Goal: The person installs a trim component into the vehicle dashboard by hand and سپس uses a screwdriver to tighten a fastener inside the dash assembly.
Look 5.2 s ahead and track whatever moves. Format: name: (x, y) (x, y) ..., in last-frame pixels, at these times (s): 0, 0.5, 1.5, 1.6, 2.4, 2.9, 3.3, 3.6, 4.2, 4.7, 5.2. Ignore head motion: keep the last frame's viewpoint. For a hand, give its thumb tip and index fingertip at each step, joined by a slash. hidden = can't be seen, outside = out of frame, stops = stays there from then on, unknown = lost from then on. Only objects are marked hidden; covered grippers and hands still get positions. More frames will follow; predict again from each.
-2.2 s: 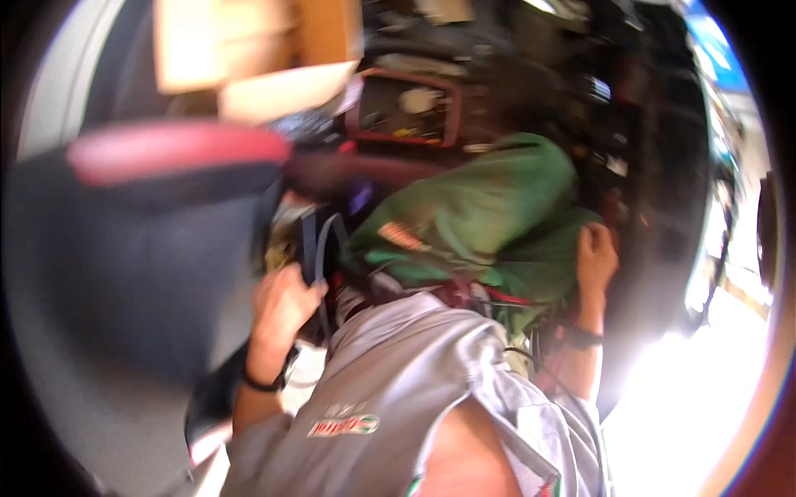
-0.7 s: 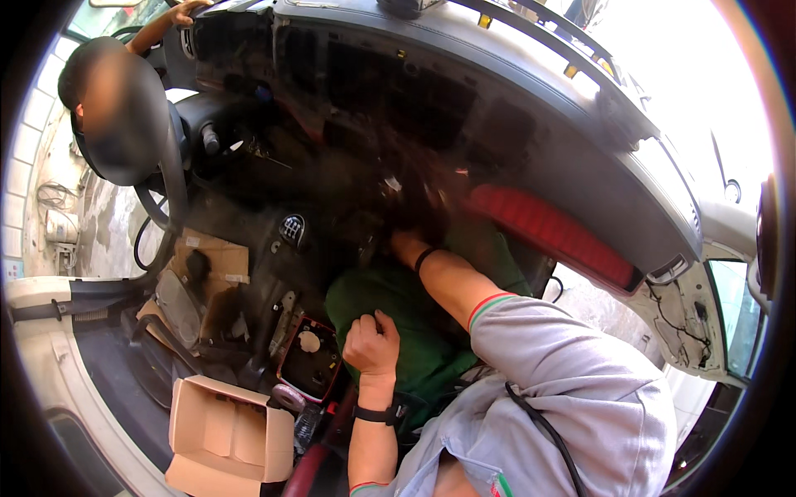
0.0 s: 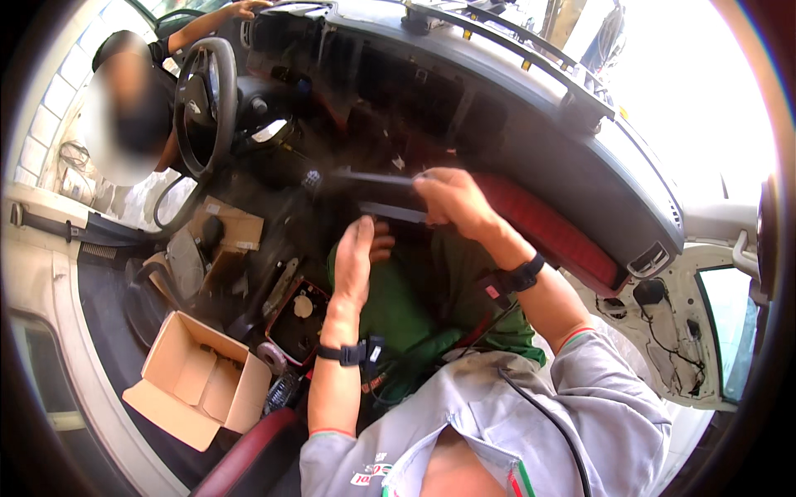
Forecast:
black rectangular trim frame: (383, 196) (419, 188) (392, 199) (397, 191) (423, 210) (377, 194) (383, 119) (389, 105) (432, 141) (397, 112) (403, 86)
left hand: (366, 219)/(378, 220) (404, 212)/(407, 206) (386, 214)/(390, 202) (391, 209)/(396, 199) (390, 211)/(406, 208) (367, 192)/(410, 206) (367, 140)/(379, 135) (377, 120)/(387, 123) (401, 190)/(391, 186) (370, 117)/(382, 129) (382, 88)/(399, 101)
right hand: (418, 180)/(418, 193) (496, 172)/(478, 189) (474, 206)/(459, 215) (481, 203)/(465, 211) (480, 194)/(455, 204) (430, 168)/(424, 174) (431, 128)/(427, 137) (436, 121)/(427, 130) (457, 124)/(465, 123) (471, 146)/(476, 132) (456, 121)/(473, 113)

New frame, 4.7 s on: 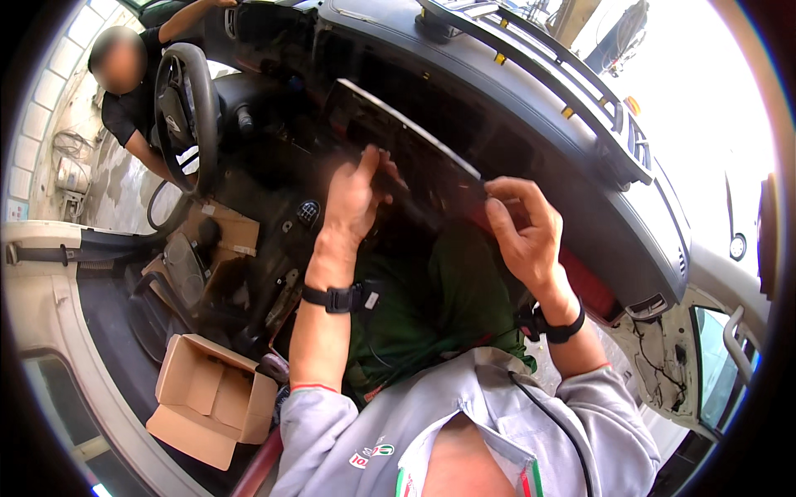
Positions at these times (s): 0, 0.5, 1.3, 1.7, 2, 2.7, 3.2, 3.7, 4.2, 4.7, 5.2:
black rectangular trim frame: (404, 147) (411, 103) (413, 108) (411, 106) (418, 111) (416, 103) (425, 109) (430, 111) hidden hidden hidden
left hand: (372, 145)/(386, 158) (386, 102)/(405, 115) (408, 105)/(407, 126) (425, 103)/(416, 118) (429, 91)/(408, 115) (427, 90)/(392, 115) (392, 233)/(371, 216) (349, 342)/(341, 336) (307, 361)/(302, 360) (297, 349)/(297, 352) (326, 347)/(319, 341)
right hand: (488, 202)/(496, 183) (472, 157)/(491, 143) (480, 152)/(494, 142) (480, 148)/(491, 142) (478, 150)/(485, 148) (463, 145)/(491, 143) (469, 139)/(499, 136) (474, 121)/(500, 132) (484, 114)/(512, 120) (491, 115)/(517, 126) (488, 117)/(517, 126)

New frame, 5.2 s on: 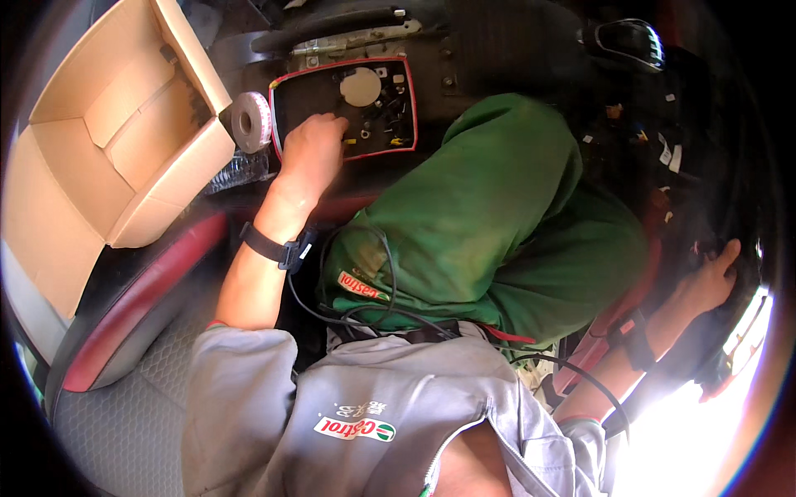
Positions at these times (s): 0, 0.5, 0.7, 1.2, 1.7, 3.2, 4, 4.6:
black rectangular trim frame: hidden (725, 172) (723, 161) (738, 171) (744, 158) hidden hidden hidden
small yellow clip: (350, 142) (329, 104) (308, 78) hidden hidden hidden hidden hidden
left hand: (341, 144)/(341, 130) (326, 111)/(338, 108) (316, 105)/(316, 98) (344, 128)/(344, 116) (504, 119)/(504, 108) (742, 246)/(748, 259) (740, 241)/(749, 251) (739, 243)/(748, 251)
right hand: (733, 236)/(717, 251) (730, 221)/(718, 235) (730, 218)/(720, 233) (724, 219)/(718, 234) (728, 215)/(715, 224) (719, 216)/(719, 230) stops

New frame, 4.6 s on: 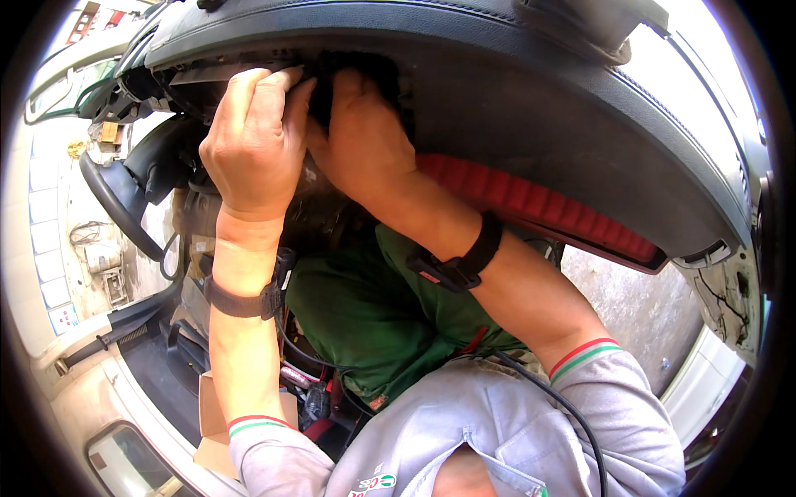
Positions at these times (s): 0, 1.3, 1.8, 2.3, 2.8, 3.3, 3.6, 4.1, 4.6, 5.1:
black rectangular trim frame: (230, 87) (224, 103) (223, 99) (221, 99) (221, 88) stops
left hand: (305, 84)/(292, 73) (291, 90)/(285, 89) (290, 99)/(289, 91) (295, 99)/(280, 85) (301, 87)/(290, 83) stops
right hand: (305, 118)/(341, 89) (302, 117)/(328, 64) (303, 117)/(323, 60) (295, 120)/(319, 65) (311, 109)/(330, 60) stops

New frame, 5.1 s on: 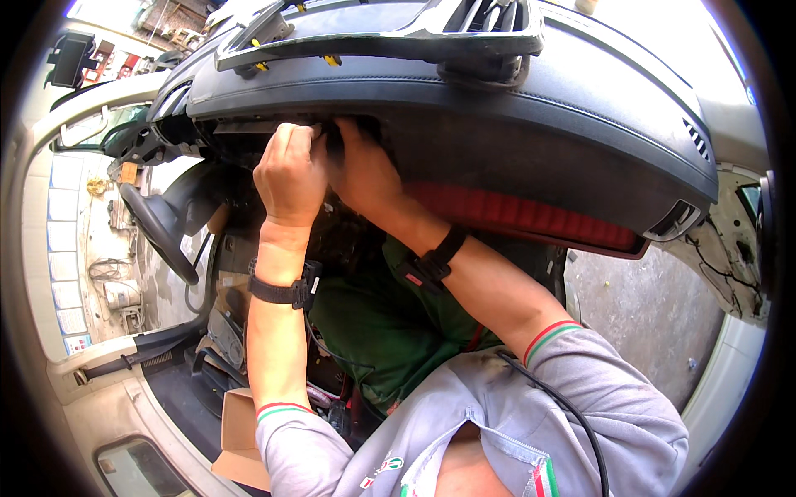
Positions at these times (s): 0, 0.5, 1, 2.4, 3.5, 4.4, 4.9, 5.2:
black rectangular trim frame: (259, 140) (259, 140) (261, 141) hidden hidden (279, 136) (265, 141) (266, 140)
small dark screw: hidden hidden hidden hidden hidden (297, 278) (323, 134) (323, 127)
round beige disc: hidden hidden hidden (326, 346) (317, 368) hidden hidden hidden
left hand: (320, 136)/(313, 135) (323, 136)/(313, 136) (328, 132)/(319, 133) (335, 373)/(331, 371) (335, 365)/(326, 362) (299, 284)/(295, 285) (316, 144)/(312, 138) (320, 137)/(315, 132)
right hand: (325, 155)/(339, 115) (327, 157)/(340, 114) (330, 151)/(342, 113) (360, 99)/(407, 75) (362, 93)/(405, 79) (328, 148)/(364, 102) (329, 155)/(349, 110) (329, 157)/(344, 110)

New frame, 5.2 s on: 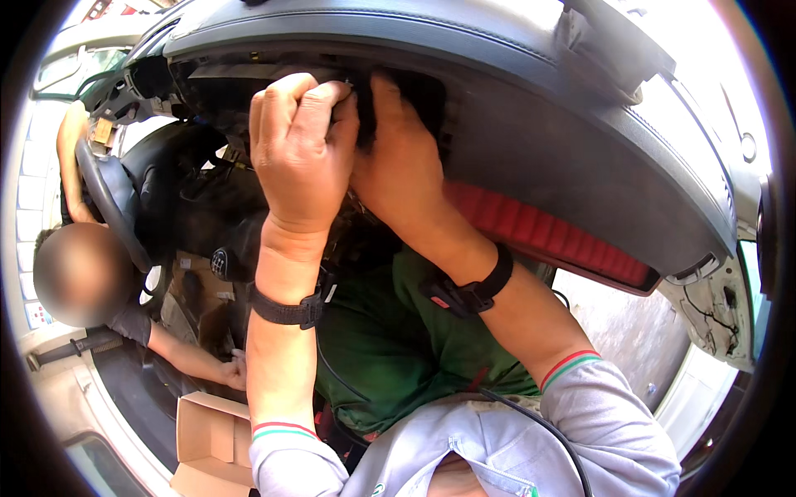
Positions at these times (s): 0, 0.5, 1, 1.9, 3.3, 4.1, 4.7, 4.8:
right hand: (344, 130)/(379, 71) (343, 131)/(377, 69) (342, 130)/(378, 69) (334, 142)/(367, 82) (341, 132)/(371, 76) stops

